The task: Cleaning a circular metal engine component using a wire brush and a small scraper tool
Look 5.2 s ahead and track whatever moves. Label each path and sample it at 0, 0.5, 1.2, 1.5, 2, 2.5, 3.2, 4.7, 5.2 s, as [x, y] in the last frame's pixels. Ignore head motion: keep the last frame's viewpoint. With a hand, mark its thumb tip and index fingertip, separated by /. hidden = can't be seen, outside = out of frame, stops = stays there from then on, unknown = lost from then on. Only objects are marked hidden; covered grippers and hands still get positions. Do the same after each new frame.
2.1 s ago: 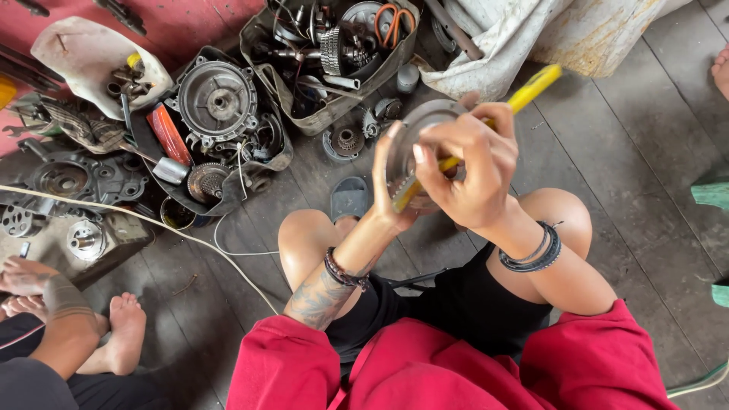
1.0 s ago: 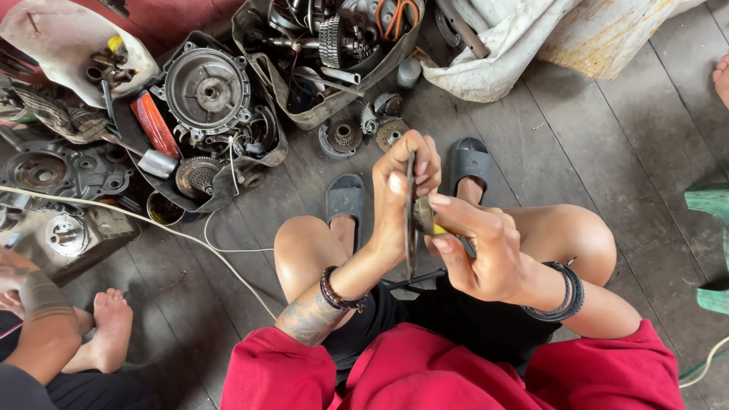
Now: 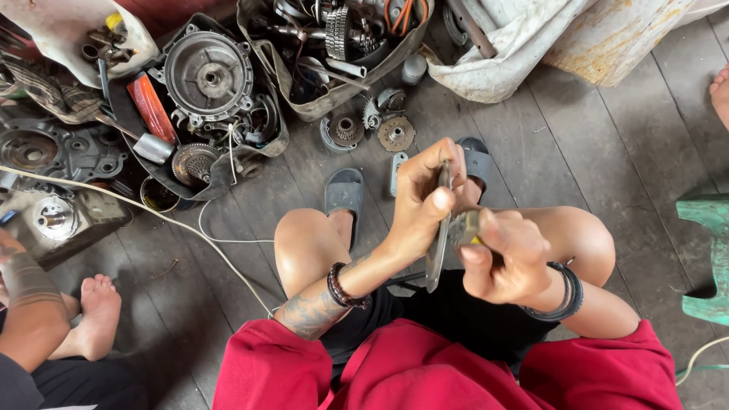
flat metal ring plate: [440, 228] [432, 225] [444, 223] [440, 221] [452, 216] [477, 247] [409, 316] [403, 288] [404, 289]
yellow-handled wire brush: [474, 238] [440, 271] [469, 234] [459, 233] [506, 162] [553, 257] [455, 338] [449, 319] [437, 326]
left hand: [439, 191]/[447, 185] [433, 186]/[452, 190] [455, 177]/[459, 187] [455, 173]/[462, 191] [458, 147]/[467, 176] [432, 225]/[452, 208] [355, 311]/[410, 260] [365, 319]/[402, 227] [362, 299]/[404, 230]
right hand: [449, 258]/[457, 266] [439, 274]/[431, 268] [454, 242]/[465, 248] [454, 251]/[460, 233] [511, 170]/[539, 132] [532, 230]/[617, 168] [459, 340]/[462, 310] [446, 316]/[451, 297] [436, 327]/[443, 326]

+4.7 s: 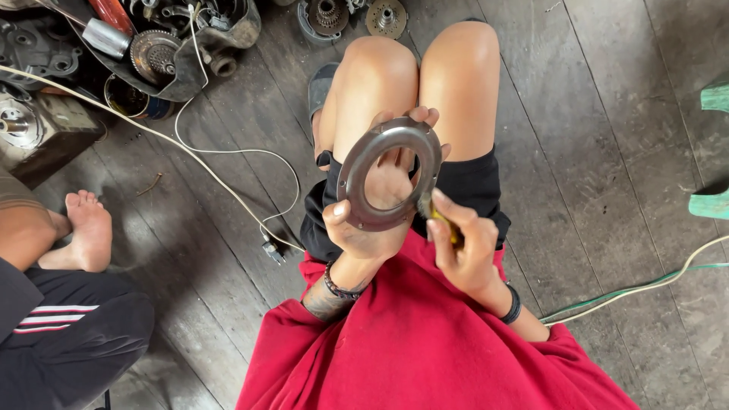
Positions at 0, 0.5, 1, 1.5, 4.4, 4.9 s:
flat metal ring plate: [390, 174] [391, 176] [399, 183] [422, 192] [429, 188] [434, 194]
yellow-handled wire brush: [439, 219] [425, 225] [423, 240] [427, 235] [454, 218] [457, 222]
left hand: [346, 205]/[390, 108] [342, 185]/[392, 110] [350, 196]/[395, 119] [402, 216]/[442, 132] unknown
right hand: [436, 216]/[442, 195] [425, 227]/[432, 225] [412, 234]/[415, 227] [427, 244]/[429, 238] [428, 222]/[428, 210] [436, 227]/[434, 214]

